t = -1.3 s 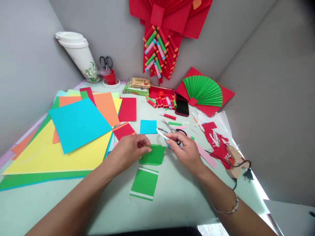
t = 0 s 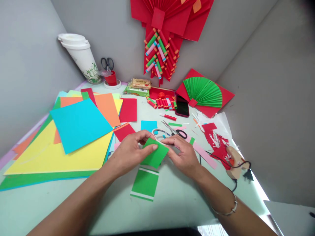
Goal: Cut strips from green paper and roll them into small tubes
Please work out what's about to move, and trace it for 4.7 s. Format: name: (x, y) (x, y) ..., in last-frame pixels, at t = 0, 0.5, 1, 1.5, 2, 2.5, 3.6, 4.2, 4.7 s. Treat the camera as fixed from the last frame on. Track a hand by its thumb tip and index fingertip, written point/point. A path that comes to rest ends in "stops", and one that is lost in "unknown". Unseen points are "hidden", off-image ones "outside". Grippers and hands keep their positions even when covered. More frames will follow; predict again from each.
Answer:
green paper square: (155, 153) (149, 156) (147, 156) (145, 138) (151, 144) stops
thin roll of white tape: (162, 136) (169, 151) (168, 156) (167, 150) (172, 150) stops
left hand: (158, 145)/(156, 144) (158, 147)/(152, 146) (152, 144)/(149, 143) (148, 130)/(145, 133) (153, 137)/(157, 135) (154, 137)/(158, 134) (154, 138)/(159, 136) (154, 138)/(160, 137) (153, 135)/(157, 136)
right hand: (164, 147)/(160, 146) (162, 150)/(157, 145) (165, 154)/(159, 155) (170, 146)/(169, 149) (165, 149)/(162, 151) (165, 148)/(162, 151) stops

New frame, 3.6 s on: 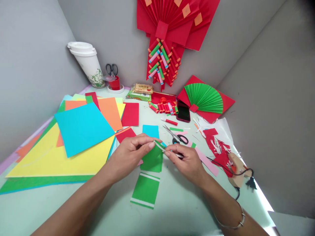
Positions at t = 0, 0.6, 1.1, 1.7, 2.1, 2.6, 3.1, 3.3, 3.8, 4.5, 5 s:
green paper square: (154, 150) (153, 150) (153, 149) (154, 149) (154, 150) (153, 151) (154, 151) (153, 151) (156, 156) (155, 159) (154, 159)
left hand: (156, 144)/(161, 141) (157, 143)/(162, 142) (155, 141)/(159, 141) (152, 137)/(156, 138) (153, 138)/(156, 137) (153, 137)/(157, 136) (153, 138)/(157, 137) (154, 138)/(158, 137) (160, 146)/(157, 147) (162, 149)/(154, 150) (160, 145)/(153, 146)
right hand: (167, 153)/(163, 156) (166, 154)/(163, 156) (165, 154)/(163, 154) (165, 154)/(166, 148) (167, 153)/(164, 149) (168, 153)/(164, 150) (169, 153)/(164, 150) (169, 153)/(165, 152) (171, 155)/(169, 157) stops

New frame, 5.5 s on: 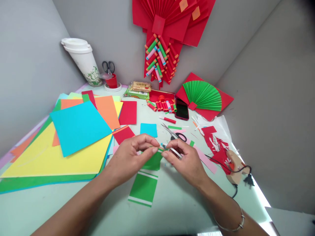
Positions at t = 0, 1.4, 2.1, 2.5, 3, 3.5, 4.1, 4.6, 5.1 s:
green paper square: (152, 159) (151, 158) (149, 163) (149, 164) (148, 167) (146, 162) (145, 162) (144, 155) (142, 150)
thin roll of white tape: (173, 153) (172, 157) (172, 158) (174, 158) (170, 161) (168, 155) (168, 152) (161, 147) (158, 142)
left hand: (160, 148)/(159, 149) (157, 145)/(152, 146) (159, 152)/(157, 152) (154, 149)/(157, 150) (160, 158)/(158, 161) (156, 150)/(153, 157) (156, 148)/(156, 154) (152, 140)/(150, 148) (148, 137)/(146, 143)
right hand: (163, 153)/(167, 151) (165, 155)/(164, 157) (164, 157)/(162, 159) (166, 156)/(163, 158) (163, 159)/(160, 161) (166, 159)/(159, 144) (166, 154)/(159, 150) (177, 140)/(175, 132) (178, 142)/(176, 133)

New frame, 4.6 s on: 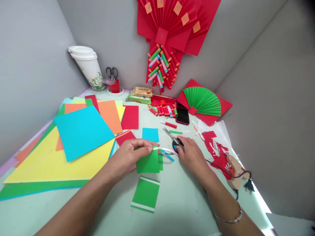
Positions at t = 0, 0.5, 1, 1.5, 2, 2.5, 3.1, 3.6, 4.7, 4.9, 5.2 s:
green paper square: (148, 161) (147, 156) (143, 149) (140, 148) (145, 152) stops
thin roll of white tape: (165, 153) (162, 147) (155, 137) (153, 135) (157, 139) (158, 140) (159, 140) (159, 141) (161, 139) (162, 141) (164, 143)
black-handled scissors: (175, 140) (178, 141) (173, 148) (162, 164) (162, 163) (161, 161) (161, 160) (161, 159) (164, 157) stops
left hand: (156, 146)/(154, 154) (152, 142)/(150, 148) (145, 135)/(143, 137) (144, 134)/(143, 136) (150, 137)/(148, 141) (151, 138)/(149, 142) (151, 139)/(149, 142) (151, 138)/(148, 142) (148, 137)/(148, 137) stops
right hand: (179, 145)/(176, 137) (180, 147)/(178, 137) (174, 155)/(168, 143) (164, 174)/(157, 162) (162, 173)/(157, 160) (162, 172)/(156, 159) (161, 169)/(156, 160) (161, 169)/(155, 158) (168, 167)/(160, 149) stops

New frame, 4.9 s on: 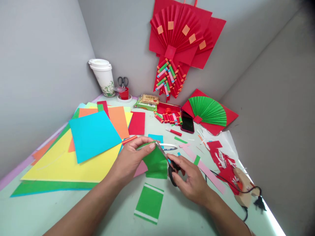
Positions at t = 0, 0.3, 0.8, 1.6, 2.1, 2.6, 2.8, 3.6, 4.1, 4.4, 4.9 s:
green paper square: (154, 156) (154, 158) (155, 159) (154, 159) (150, 155) (153, 159) (154, 161) (157, 161) (162, 159) (163, 166) (160, 164)
thin roll of white tape: (168, 147) (170, 150) (170, 151) (170, 151) (166, 147) (168, 152) (168, 154) (171, 158) (176, 156) stops
black-handled scissors: (170, 164) (170, 163) (170, 163) (170, 163) (188, 147) (182, 150) (184, 151) stops
left hand: (156, 143)/(156, 143) (158, 145)/(156, 145) (158, 145)/(156, 145) (159, 145)/(158, 145) (154, 142)/(151, 141) (160, 148)/(156, 145) (161, 150)/(157, 146) (163, 150)/(161, 150) (163, 150)/(155, 150) (167, 165)/(168, 161) (162, 151)/(157, 152)
right hand: (173, 174)/(167, 157) (173, 172)/(167, 156) (174, 172)/(167, 156) (173, 172)/(166, 156) (187, 156)/(186, 141) (187, 158)/(181, 149) (189, 155)/(182, 151) (178, 158)/(174, 166) (171, 164)/(172, 165) (171, 165)/(174, 168) (173, 162)/(170, 163)

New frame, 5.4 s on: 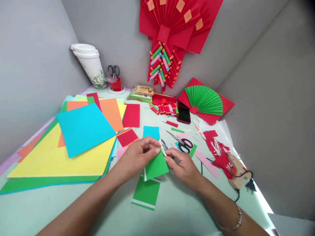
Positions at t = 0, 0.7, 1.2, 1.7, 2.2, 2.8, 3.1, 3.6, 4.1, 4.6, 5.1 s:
green paper square: (156, 165) (152, 166) (155, 153) (155, 148) (156, 154) (155, 154) (156, 154) (156, 154) (155, 155) (157, 148) (156, 148)
thin roll of white tape: (165, 149) (166, 152) (166, 149) (170, 156) (174, 160) (174, 157) (174, 157) (174, 158) (173, 158) (169, 160) (165, 167)
left hand: (163, 149)/(161, 149) (162, 148)/(157, 152) (156, 140)/(156, 138) (154, 138)/(155, 140) (157, 142)/(161, 143) (158, 143)/(163, 142) (159, 143)/(164, 144) (160, 144)/(164, 146) (159, 145)/(164, 148) (158, 142)/(159, 145) (156, 141)/(158, 143)
right hand: (164, 158)/(163, 164) (165, 158)/(161, 148) (169, 153)/(169, 156) (168, 157)/(166, 160) (168, 158)/(165, 160) (169, 156)/(167, 159) (170, 155)/(167, 159) (169, 156)/(166, 159) (169, 157)/(166, 159) (171, 155)/(165, 153) (167, 160)/(165, 154)

